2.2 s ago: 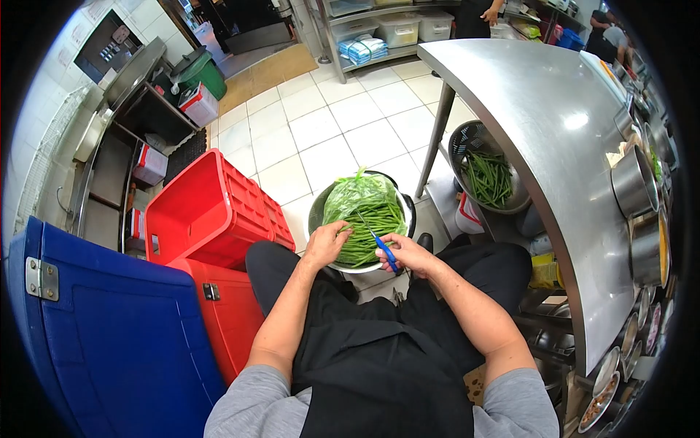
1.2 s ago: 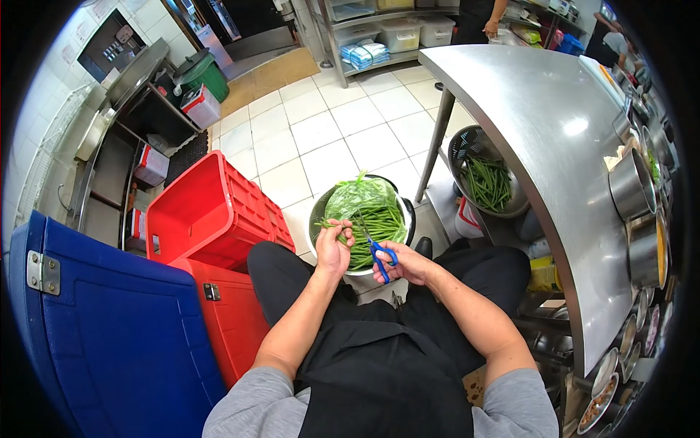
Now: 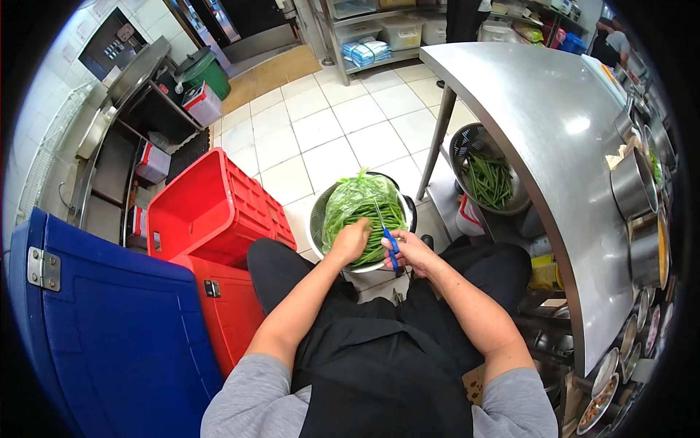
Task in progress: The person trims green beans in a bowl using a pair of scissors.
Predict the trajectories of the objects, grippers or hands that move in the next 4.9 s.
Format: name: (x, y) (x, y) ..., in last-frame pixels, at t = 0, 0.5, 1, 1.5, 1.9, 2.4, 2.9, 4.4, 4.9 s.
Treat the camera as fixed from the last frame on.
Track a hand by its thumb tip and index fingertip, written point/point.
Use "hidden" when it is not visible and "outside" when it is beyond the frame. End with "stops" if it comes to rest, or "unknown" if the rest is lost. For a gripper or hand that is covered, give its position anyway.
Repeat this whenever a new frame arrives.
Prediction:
bunch of green beans: (357, 228) (353, 219) (340, 221) (345, 229) (335, 223) (340, 220) (343, 218) (353, 224) (351, 217)
left hand: (370, 230)/(366, 226) (362, 219)/(359, 216) (348, 223)/(344, 219) (353, 233)/(350, 226) (344, 228)/(346, 225) (344, 219)/(340, 212) (345, 209)/(351, 211) (358, 231)/(360, 222) (362, 216)/(360, 209)

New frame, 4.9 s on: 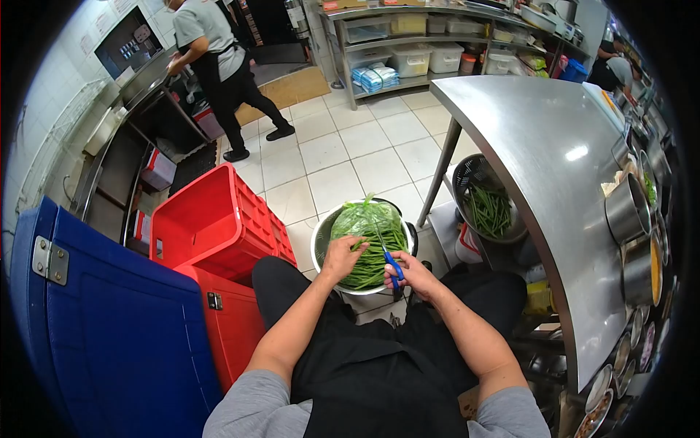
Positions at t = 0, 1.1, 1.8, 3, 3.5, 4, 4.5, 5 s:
blue-handled scissors: (388, 256) (386, 266) (382, 261) (389, 262) (384, 264) (383, 268) (377, 272) (378, 270)
bunch of green beans: (355, 245) (342, 241) (339, 258) (351, 232) (343, 250) (348, 256) (333, 250) (345, 255)
left hand: (366, 245)/(364, 238) (353, 239)/(357, 239) (334, 241)/(342, 241) (360, 227)/(360, 221) (357, 255)/(355, 249) (361, 261)/(360, 256) (337, 238)/(335, 235) (345, 241)/(342, 239)
right hand: (387, 266)/(386, 258) (383, 275)/(384, 269) (386, 266)/(381, 268) (384, 265)/(383, 262) (383, 271)/(381, 268) (380, 276)/(380, 271) (378, 279)/(376, 278) (380, 275)/(377, 276)

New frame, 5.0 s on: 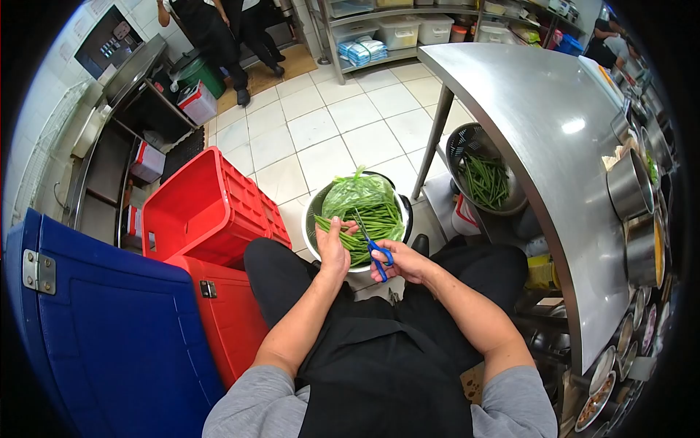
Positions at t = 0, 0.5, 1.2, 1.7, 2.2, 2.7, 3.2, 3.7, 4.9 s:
blue-handled scissors: (372, 246) (380, 239) (392, 231) (381, 243) (379, 247) (377, 246) (376, 246) (388, 234) (381, 246)
bunch of green beans: (337, 232) (339, 222) (355, 226) (339, 227) (342, 232) (331, 226) (337, 230) (354, 229) (340, 232)
left hand: (336, 217)/(333, 216) (344, 213)/(344, 214) (364, 232)/(357, 224) (344, 235)/(344, 233) (349, 241)/(349, 237) (332, 219)/(332, 216) (336, 219)/(335, 218) (365, 234)/(361, 227) (347, 240)/(348, 234)
right hand: (374, 252)/(371, 252) (378, 246)/(378, 244) (388, 237)/(390, 233) (379, 250)/(381, 248) (379, 256)/(380, 251) (377, 254)/(378, 253) (375, 255)/(374, 251) (384, 242)/(387, 239) (379, 255)/(379, 250)

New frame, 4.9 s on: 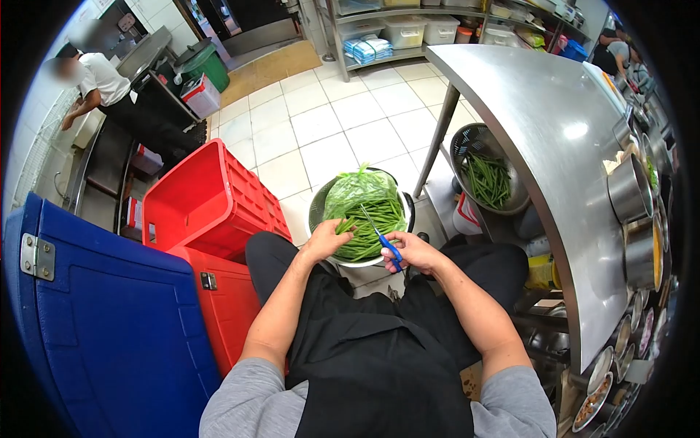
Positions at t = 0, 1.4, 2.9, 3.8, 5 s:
blue-handled scissors: (384, 241) (393, 227) (377, 239) (386, 233) (383, 238)
bunch of green beans: (343, 227) (358, 218) (332, 220) (342, 212) (346, 225)
left hand: (350, 235)/(351, 228) (364, 224)/(368, 210) (328, 206)/(329, 205) (351, 209)/(345, 201) (355, 229)/(352, 226)
right hand: (383, 250)/(382, 245) (389, 235)/(390, 231) (381, 245)/(377, 245) (382, 241)/(384, 237) (382, 247)/(382, 243)

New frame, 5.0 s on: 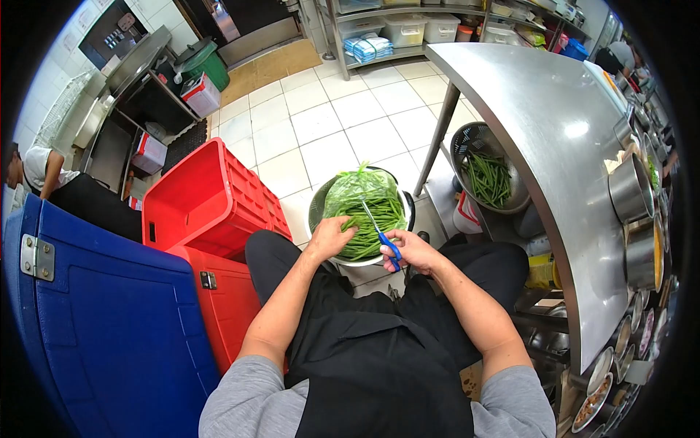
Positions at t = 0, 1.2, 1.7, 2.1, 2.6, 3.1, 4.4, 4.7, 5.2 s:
blue-handled scissors: (383, 238) (390, 232) (390, 231) (390, 232) (386, 236) (382, 235) (390, 228) stops
bunch of green beans: (346, 224) (353, 220) (350, 218) (345, 216) (347, 222) (337, 220) (360, 222) (364, 219) (339, 216)
left hand: (354, 228)/(352, 225) (359, 222)/(357, 216) (356, 225)/(350, 218) (351, 221)/(347, 213) (356, 228)/(353, 223) (339, 210)/(336, 206) (370, 221)/(368, 211) (372, 221)/(369, 213) (349, 219)/(346, 214)
right hand: (381, 246)/(381, 242) (385, 239)/(387, 234) (386, 240)/(387, 235) (384, 239)/(387, 237) (382, 244)/(384, 239) (384, 240)/(382, 243) (385, 235)/(387, 230) (389, 232)/(391, 228) (387, 234)/(387, 232)

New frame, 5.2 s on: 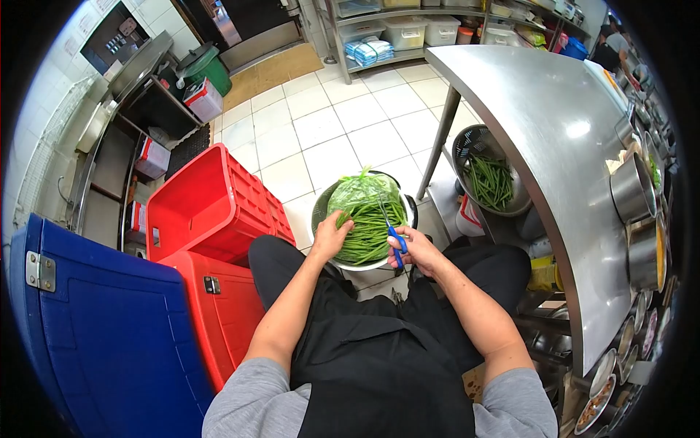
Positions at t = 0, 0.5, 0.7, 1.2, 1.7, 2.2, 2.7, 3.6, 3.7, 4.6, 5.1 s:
blue-handled scissors: (393, 232) (387, 234) (387, 235) (381, 243) (379, 242) (382, 240) (382, 242) (393, 231) (394, 229) (393, 243) (397, 229)
bunch of green beans: (341, 221) (346, 231) (347, 233) (335, 227) (343, 231) (346, 236) (348, 240) (373, 239) (375, 238) (485, 157) hidden
left hand: (352, 224)/(348, 219) (354, 232)/(351, 228) (357, 234)/(354, 228) (336, 213)/(334, 211) (341, 216)/(336, 214) (346, 222)/(343, 222) (348, 226)/(345, 225) (368, 250)/(370, 237) (369, 250)/(372, 238) (478, 137)/(469, 139) (371, 259)/(371, 234)
right hand: (389, 239)/(389, 236) (387, 239)/(386, 238) (385, 244)/(384, 240) (382, 249)/(381, 250) (383, 247)/(380, 249) (381, 247)/(379, 246) (380, 249)/(379, 247) (386, 241)/(391, 232) (387, 241)/(393, 230) (386, 249)/(395, 237) (393, 241)/(402, 224)

